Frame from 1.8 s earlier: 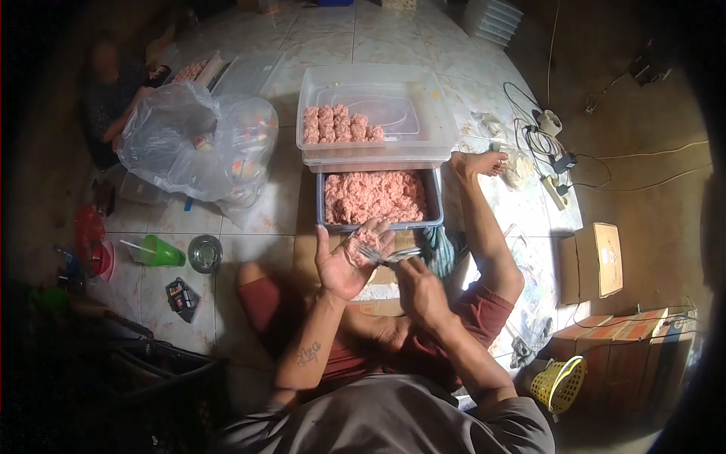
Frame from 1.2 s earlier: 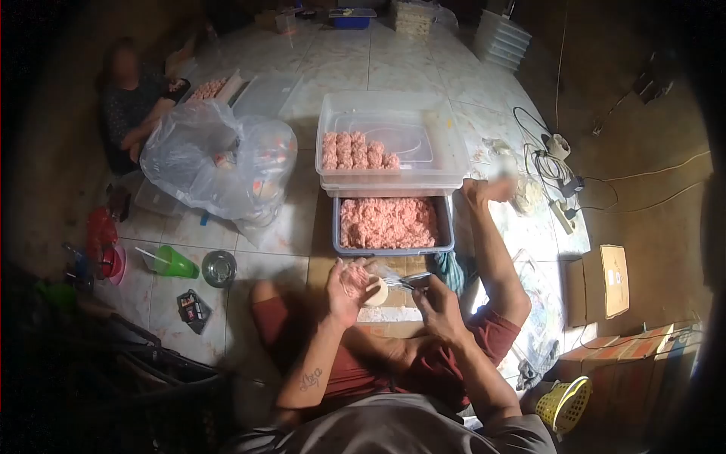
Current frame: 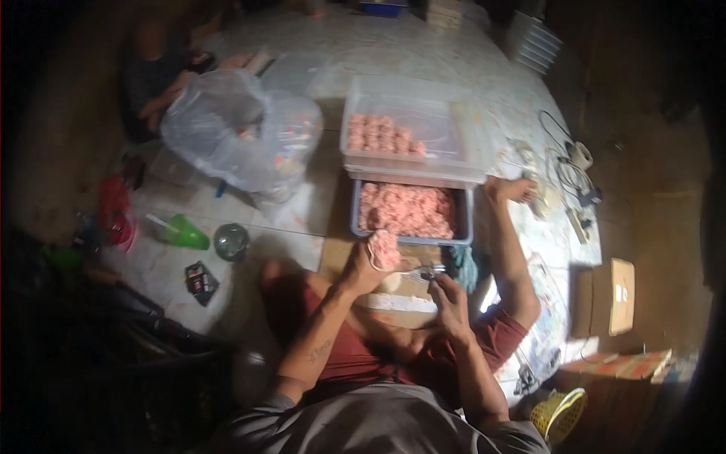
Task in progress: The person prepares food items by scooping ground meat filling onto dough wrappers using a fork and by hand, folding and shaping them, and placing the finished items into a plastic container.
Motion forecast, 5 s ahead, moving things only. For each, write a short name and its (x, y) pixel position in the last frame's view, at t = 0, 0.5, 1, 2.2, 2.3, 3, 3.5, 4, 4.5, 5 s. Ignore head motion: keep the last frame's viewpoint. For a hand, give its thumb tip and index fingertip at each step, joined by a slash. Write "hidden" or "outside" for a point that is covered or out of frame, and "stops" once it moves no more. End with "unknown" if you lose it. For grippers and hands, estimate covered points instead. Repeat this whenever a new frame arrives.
metal fork: (415, 271) (431, 273) (428, 277) (418, 284) (417, 281) (413, 271) (410, 280) (426, 272) (418, 277) (410, 287)
meat-filled dumpling wrapper: (383, 250) (383, 255) (388, 253) (387, 266) (388, 266) (379, 277) (393, 272) (388, 275) (389, 273) (383, 278)
left hand: (408, 263)/(391, 243) (411, 263)/(391, 248) (412, 267)/(396, 250) (399, 276)/(394, 257) (398, 275)/(396, 259) (401, 299)/(392, 276) (409, 283)/(405, 272) (409, 287)/(401, 273) (404, 284)/(401, 272) (405, 285)/(395, 275)
right hand: (431, 286)/(425, 282) (431, 293)/(425, 285) (429, 297)/(424, 287) (439, 308)/(437, 296) (440, 306)/(435, 291) (425, 280)/(425, 277) (438, 298)/(433, 289) (436, 297)/(432, 287) (434, 299)/(428, 289) (432, 299)/(427, 289)

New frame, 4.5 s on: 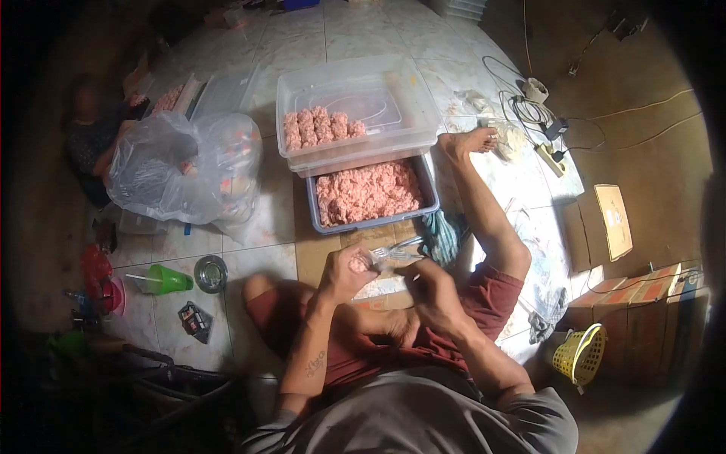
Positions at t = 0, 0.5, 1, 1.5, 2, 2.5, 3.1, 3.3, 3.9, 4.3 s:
metal fork: (388, 260) (382, 272) (402, 220) (334, 216) hidden hidden hidden hidden hidden hidden
meat-filled dumpling wrapper: (360, 262) (354, 270) (335, 266) (329, 234) (333, 104) stops
left hand: (378, 270)/(371, 258) (378, 271)/(365, 263) (365, 272)/(355, 263) (333, 229)/(343, 218) (277, 214)/(285, 218) (283, 217)/(290, 220) (283, 220)/(289, 224) (290, 224)/(292, 226) (255, 251)/(311, 216) (362, 265)/(360, 261)
right hand: (410, 277)/(401, 269) (408, 279)/(399, 269) (424, 237)/(416, 229) (349, 227)/(343, 205) (327, 95)/(327, 96) (320, 97)/(331, 104) (338, 85)/(347, 90) (385, 148)/(388, 146) (417, 197)/(415, 188) (427, 192)/(430, 189)

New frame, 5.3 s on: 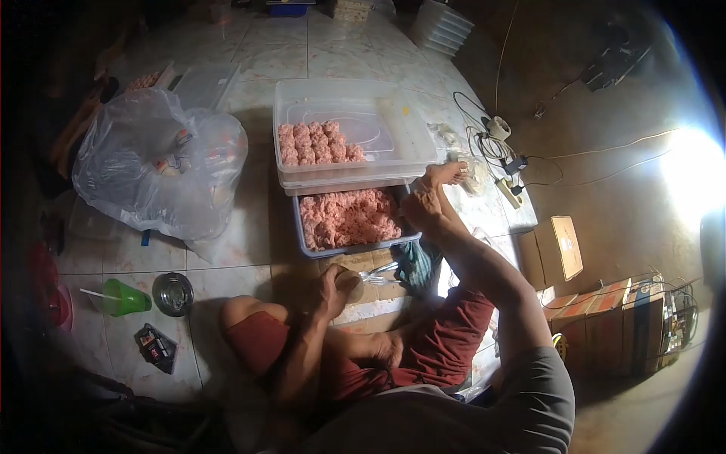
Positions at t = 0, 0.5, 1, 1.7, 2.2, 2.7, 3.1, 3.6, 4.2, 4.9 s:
metal fork: (394, 209) (396, 209) (394, 217) (376, 244) (377, 245) (393, 228) (373, 257) (374, 264) (372, 227) (362, 278)
meat-filled dumpling wrapper: (348, 281) (350, 284) (351, 284) (359, 240) (333, 249) (346, 268) (343, 275) (310, 296) (349, 295) (337, 273)
left hand: (353, 278)/(346, 273) (355, 282)/(346, 274) (357, 282)/(345, 271) (310, 232)/(348, 208) (301, 230)/(336, 221) (318, 237)/(361, 239) (307, 250)/(357, 245) (279, 278)/(311, 268) (318, 274)/(355, 274) (296, 265)/(337, 248)
right hand: (404, 205)/(405, 201) (405, 210)/(405, 201) (404, 215)/(404, 212) (388, 260)/(386, 247) (399, 266)/(394, 259) (408, 226)/(403, 218) (405, 279)/(386, 266) (405, 274)/(393, 263) (381, 230)/(377, 230) (392, 281)/(381, 272)

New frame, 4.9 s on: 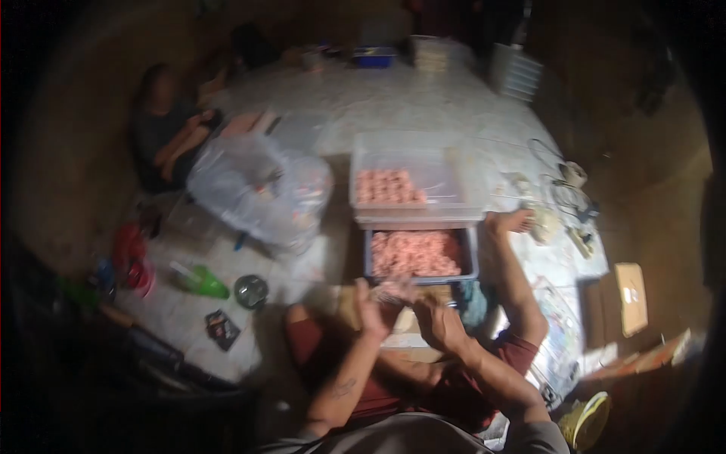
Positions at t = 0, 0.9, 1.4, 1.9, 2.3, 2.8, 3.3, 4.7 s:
metal fork: (402, 297) (415, 295) (420, 317) (418, 320) (424, 312) (421, 317) (425, 308) (379, 270)
meat-filled dumpling wrapper: (388, 295) (403, 325) (396, 306) (396, 304) (386, 294) (387, 298) (403, 310) (364, 318)
left hand: (354, 281)/(393, 274) (395, 298)/(417, 298) (414, 311)/(412, 305) (419, 309)/(407, 301) (415, 309)/(400, 293) (403, 304)/(398, 296) (415, 324)/(408, 303) (385, 326)/(375, 312)
right hand: (427, 305)/(419, 295) (413, 319)/(409, 318) (427, 324)/(423, 323) (422, 328)/(416, 325) (428, 327)/(417, 328) (424, 337)/(417, 333) (451, 324)/(441, 316) (388, 266)/(391, 268)

